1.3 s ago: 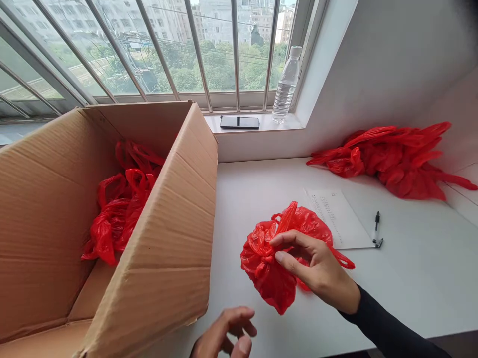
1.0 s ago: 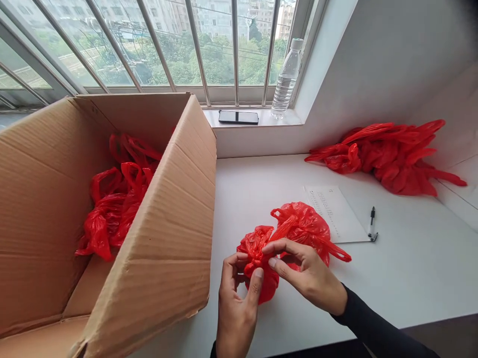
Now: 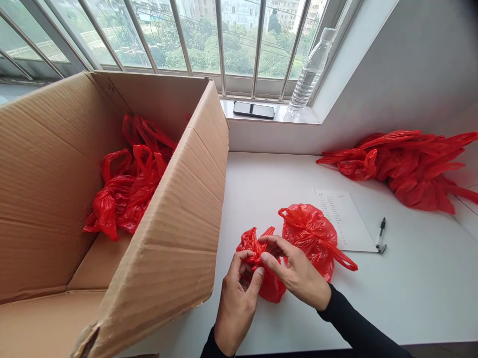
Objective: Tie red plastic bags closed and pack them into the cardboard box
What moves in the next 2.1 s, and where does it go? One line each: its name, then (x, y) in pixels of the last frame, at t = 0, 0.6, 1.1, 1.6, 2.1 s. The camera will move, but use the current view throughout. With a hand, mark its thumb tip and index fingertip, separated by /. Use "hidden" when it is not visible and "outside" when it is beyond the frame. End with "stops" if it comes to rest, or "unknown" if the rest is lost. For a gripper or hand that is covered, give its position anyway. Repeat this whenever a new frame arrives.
small red plastic bag: (262, 265) (264, 264) (273, 264) (275, 265) (278, 265)
left hand: (262, 266)/(257, 257) (261, 252)/(263, 249) (261, 262)/(267, 256) (261, 260)/(268, 256) (255, 261)/(263, 261)
right hand: (265, 253)/(261, 245) (272, 253)/(268, 254) (279, 243)/(275, 239) (272, 252)/(265, 236) (285, 236)/(285, 239)

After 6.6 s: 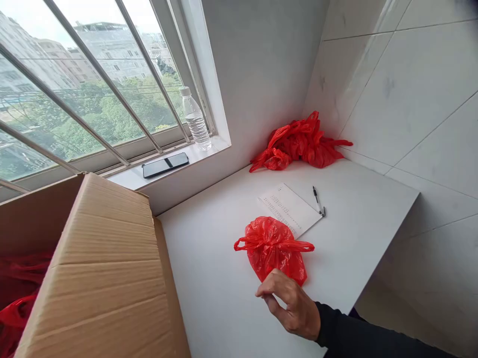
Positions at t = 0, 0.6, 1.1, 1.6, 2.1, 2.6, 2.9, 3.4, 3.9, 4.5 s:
round red plastic bag: (273, 251) (273, 251) (273, 251) (273, 251) (276, 255) (273, 262) (274, 259) (281, 270) (282, 276) (283, 273)
right hand: (269, 292)/(256, 293) (318, 263)/(314, 248) (313, 267)/(308, 253) unknown

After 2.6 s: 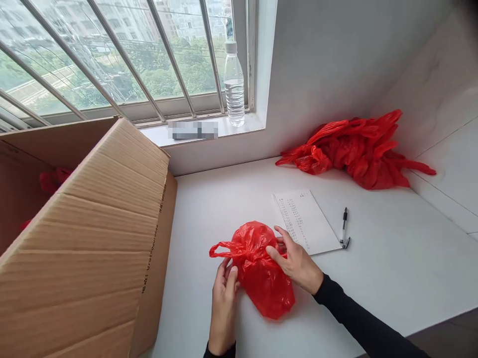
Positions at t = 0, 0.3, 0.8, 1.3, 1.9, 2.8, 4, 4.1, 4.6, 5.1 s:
round red plastic bag: (261, 268) (261, 269) (264, 284) (263, 289) (266, 287) (270, 283) (264, 276) (264, 276) (262, 268) (263, 269)
left hand: (238, 266)/(236, 258) (249, 264)/(249, 251) (253, 272)/(253, 261) (248, 269)/(253, 267) (249, 275)/(252, 262) (256, 283)/(244, 257) (237, 262)/(235, 256) (233, 257)/(236, 260) (208, 255)/(214, 258) (250, 276)/(249, 268)
right hand: (270, 248)/(271, 235) (264, 248)/(259, 251) (266, 256)/(261, 256) (268, 261)/(260, 250) (274, 250)/(267, 245) (276, 256)/(270, 244) (281, 266)/(267, 252) (286, 266)/(273, 244) (297, 264)/(288, 251) (272, 263)/(264, 254)

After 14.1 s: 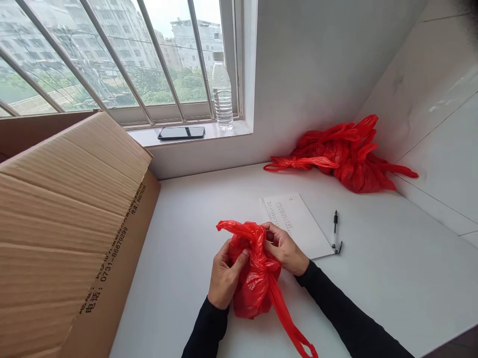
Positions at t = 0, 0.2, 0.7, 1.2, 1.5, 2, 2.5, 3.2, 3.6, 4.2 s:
red plastic bag with long handles: (254, 273) (255, 276) (256, 275) (261, 263) (259, 271) (262, 276) (262, 263) (260, 263) (256, 270) (262, 258)
left hand: (248, 250)/(247, 238) (246, 247)/(247, 238) (248, 249)/(247, 242) (255, 252)/(253, 240) (253, 250)/(252, 247) (256, 251)/(253, 261) (258, 254)/(257, 246) (255, 252)/(256, 246) (255, 253)/(249, 253) (256, 253)/(253, 260)
right hand: (258, 243)/(255, 236) (259, 239)/(255, 235) (263, 237)/(255, 226) (270, 227)/(266, 223) (259, 240)/(260, 224) (260, 243)/(258, 224) (262, 240)/(260, 234) (264, 237)/(264, 228) (258, 243)/(255, 233) (265, 233)/(262, 225)

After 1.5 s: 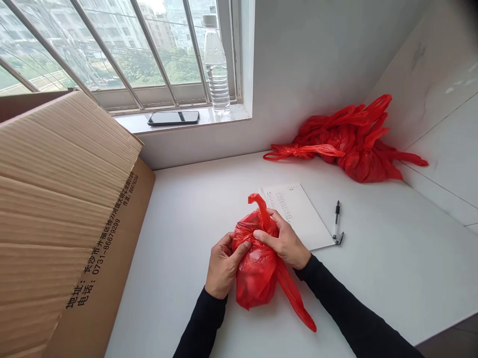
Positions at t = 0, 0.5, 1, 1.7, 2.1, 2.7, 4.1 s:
red plastic bag with long handles: (255, 262) (258, 268) (259, 254) (257, 254) (253, 261) (259, 249) (246, 235)
left hand: (250, 241)/(249, 237) (253, 242)/(250, 252) (255, 246)/(254, 237) (252, 244)/(253, 237) (251, 244)/(245, 243) (252, 244)/(250, 250) (233, 233)/(238, 227)
right hand: (256, 231)/(257, 214) (257, 234)/(255, 215) (259, 231)/(257, 225) (261, 228)/(262, 219) (255, 235)/(252, 223) (262, 224)/(259, 216) (257, 237)/(257, 208)

